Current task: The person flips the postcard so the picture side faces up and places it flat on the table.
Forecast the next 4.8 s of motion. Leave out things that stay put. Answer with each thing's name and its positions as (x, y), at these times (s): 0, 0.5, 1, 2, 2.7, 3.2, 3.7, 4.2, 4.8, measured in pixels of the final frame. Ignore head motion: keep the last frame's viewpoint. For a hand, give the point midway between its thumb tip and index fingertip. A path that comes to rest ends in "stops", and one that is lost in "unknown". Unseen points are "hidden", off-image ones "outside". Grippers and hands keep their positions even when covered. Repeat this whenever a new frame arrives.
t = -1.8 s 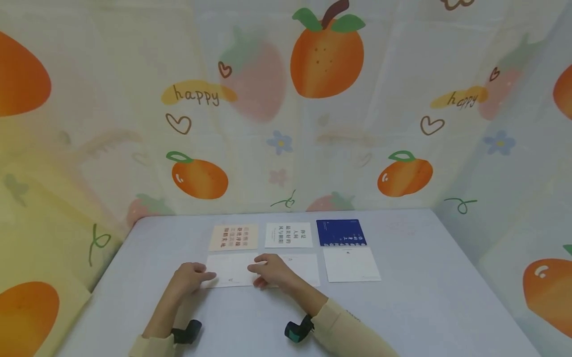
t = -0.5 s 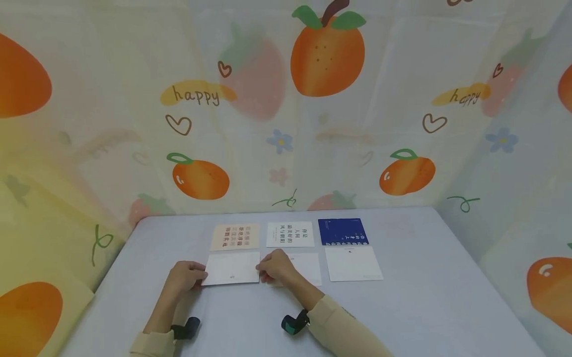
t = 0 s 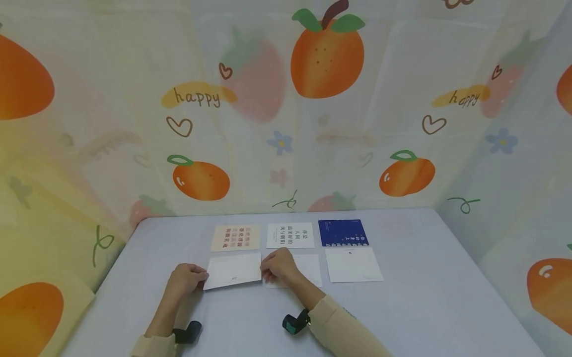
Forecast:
cream postcard with red text and white back: (233, 270) (236, 263) (238, 261) (238, 257) (237, 262) (235, 263) (233, 266) (232, 269) (231, 272)
left hand: (201, 276) (202, 266) (203, 260) (204, 256) (205, 263) (202, 263) (200, 264) (200, 269) (199, 275)
right hand: (257, 267) (259, 262) (261, 259) (261, 250) (261, 250) (258, 255) (255, 262) (255, 266) (254, 272)

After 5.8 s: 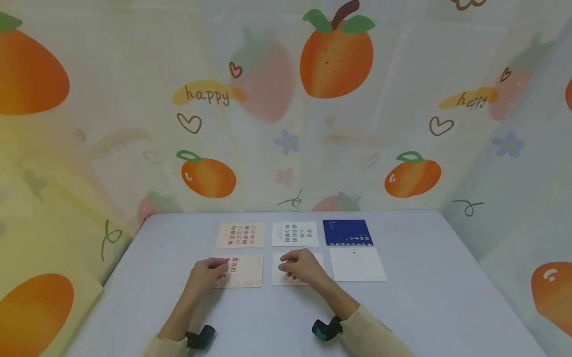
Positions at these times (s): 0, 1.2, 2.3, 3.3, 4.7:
red postcard with white back: (298, 269) (298, 269) (298, 269) (298, 268) (297, 255)
left hand: (221, 264) (268, 269) (271, 266) (268, 264) (264, 254)
right hand: (274, 263) (315, 262) (314, 262) (317, 262) (320, 248)

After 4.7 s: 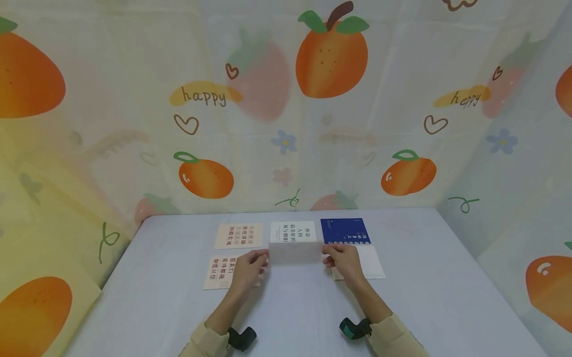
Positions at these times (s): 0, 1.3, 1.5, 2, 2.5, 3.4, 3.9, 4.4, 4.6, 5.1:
red postcard with white back: (296, 254) (294, 256) (294, 258) (295, 264) stops
left hand: (263, 253) (262, 259) (262, 261) (266, 269) (266, 270) (281, 266) (313, 264) (326, 263) stops
right hand: (318, 247) (316, 256) (316, 258) (316, 263) (315, 267) (328, 258) (342, 251) (360, 252) (368, 253) (370, 256)

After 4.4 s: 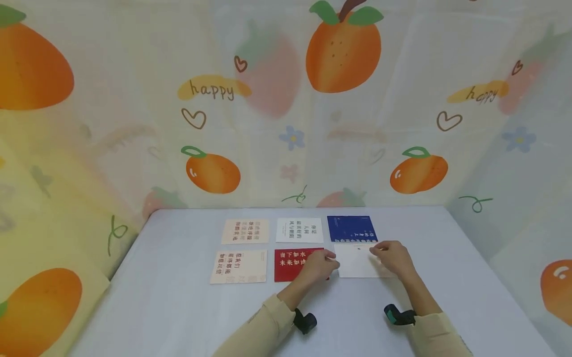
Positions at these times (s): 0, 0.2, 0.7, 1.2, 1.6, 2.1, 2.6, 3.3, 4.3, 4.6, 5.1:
blue postcard with white back: (362, 260) (362, 260) (362, 260) (362, 262) (362, 261) (362, 259) (361, 253) (361, 246) (362, 250) stops
left hand: (332, 260) (334, 261) (335, 261) (336, 265) (335, 264) (334, 258) (330, 252) stops
right hand: (368, 250) (375, 252) (377, 255) (380, 258) (381, 257) (382, 254) (382, 248) (383, 241) (382, 245) (380, 249) (381, 252)

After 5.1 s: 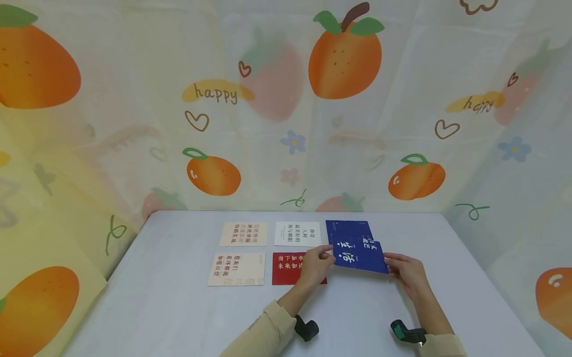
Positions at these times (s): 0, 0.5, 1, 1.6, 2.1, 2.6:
left hand: (328, 251) (329, 257) (329, 264) stops

